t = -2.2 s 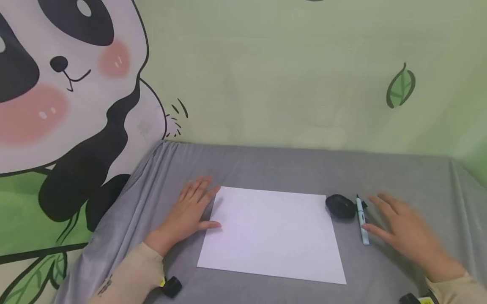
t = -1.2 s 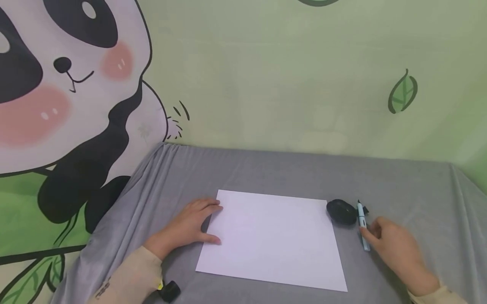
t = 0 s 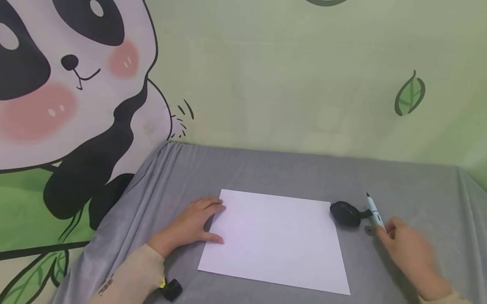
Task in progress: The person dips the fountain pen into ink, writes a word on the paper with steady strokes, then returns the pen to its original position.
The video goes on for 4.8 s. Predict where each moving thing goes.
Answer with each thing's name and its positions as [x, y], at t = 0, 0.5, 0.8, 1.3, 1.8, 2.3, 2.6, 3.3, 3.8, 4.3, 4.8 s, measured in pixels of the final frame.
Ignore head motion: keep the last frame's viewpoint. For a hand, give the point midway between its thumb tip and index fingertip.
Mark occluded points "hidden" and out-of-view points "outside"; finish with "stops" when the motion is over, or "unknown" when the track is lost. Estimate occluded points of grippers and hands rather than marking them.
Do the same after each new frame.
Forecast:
light blue fountain pen: [377, 216] [385, 211] [392, 210] [400, 210] [400, 208] [399, 214] [399, 214] [395, 212] [388, 206] [383, 213] [372, 219]
right hand: [367, 225] [379, 214] [384, 209] [386, 205] [388, 202] [388, 203] [386, 204] [378, 204] [369, 197] [360, 204] [351, 210]

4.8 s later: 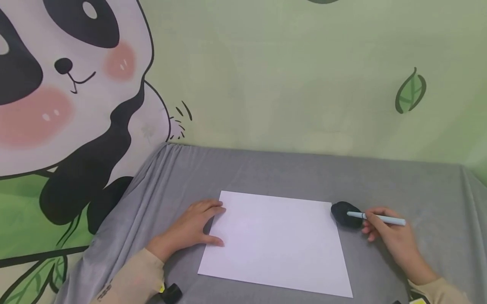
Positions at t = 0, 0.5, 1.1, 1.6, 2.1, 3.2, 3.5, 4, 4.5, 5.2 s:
light blue fountain pen: [374, 218] [372, 219] [372, 218] [372, 218] [372, 219] [379, 216] [382, 214] [382, 205] [367, 196] [336, 195]
right hand: [352, 210] [350, 210] [351, 210] [350, 210] [350, 210] [355, 208] [357, 206] [354, 199] [342, 191] [310, 192]

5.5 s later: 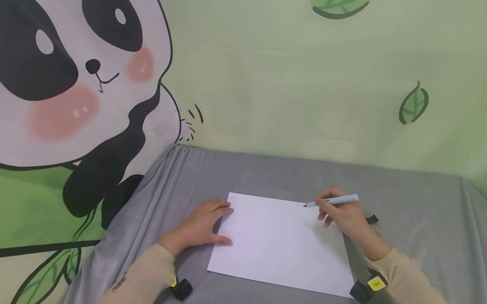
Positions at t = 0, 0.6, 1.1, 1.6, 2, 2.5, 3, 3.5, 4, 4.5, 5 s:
light blue fountain pen: [331, 201] [311, 206] [303, 210] [298, 214] stops
right hand: [307, 198] [289, 202] [281, 206] [277, 211] [276, 212] [276, 213] [276, 214] [277, 214] stops

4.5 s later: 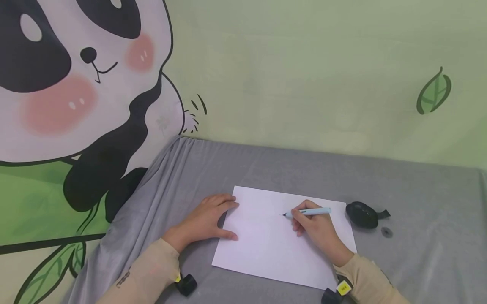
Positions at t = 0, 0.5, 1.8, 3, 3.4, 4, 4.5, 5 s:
light blue fountain pen: [307, 213] [307, 212] [312, 212] [315, 211] [316, 211] [319, 211] stops
right hand: [286, 209] [287, 208] [291, 207] [295, 207] [296, 206] [298, 205] stops

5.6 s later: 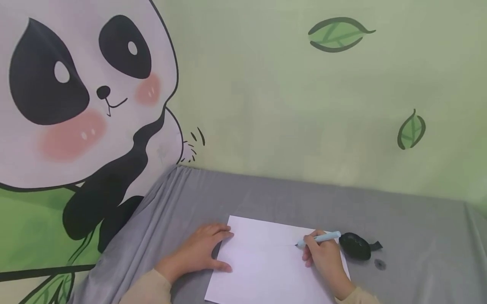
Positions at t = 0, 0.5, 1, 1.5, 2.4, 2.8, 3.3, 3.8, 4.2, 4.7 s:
light blue fountain pen: [318, 239] [319, 239] [319, 241] [313, 241] [308, 242] [308, 242] [308, 243] [308, 244] stops
right hand: [297, 232] [299, 233] [299, 231] [292, 231] [287, 233] [288, 233] [288, 234] [289, 236] stops

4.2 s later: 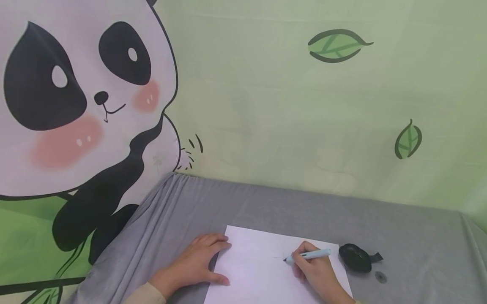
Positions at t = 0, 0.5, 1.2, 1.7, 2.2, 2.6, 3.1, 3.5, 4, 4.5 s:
light blue fountain pen: [307, 256] [306, 257] [304, 260] [301, 262] [301, 262] [300, 264] [300, 263] [303, 259] [310, 253] [309, 253]
right hand: [286, 248] [285, 249] [283, 253] [281, 255] [280, 256] [279, 257] [279, 256] [281, 252] [289, 244] [289, 244]

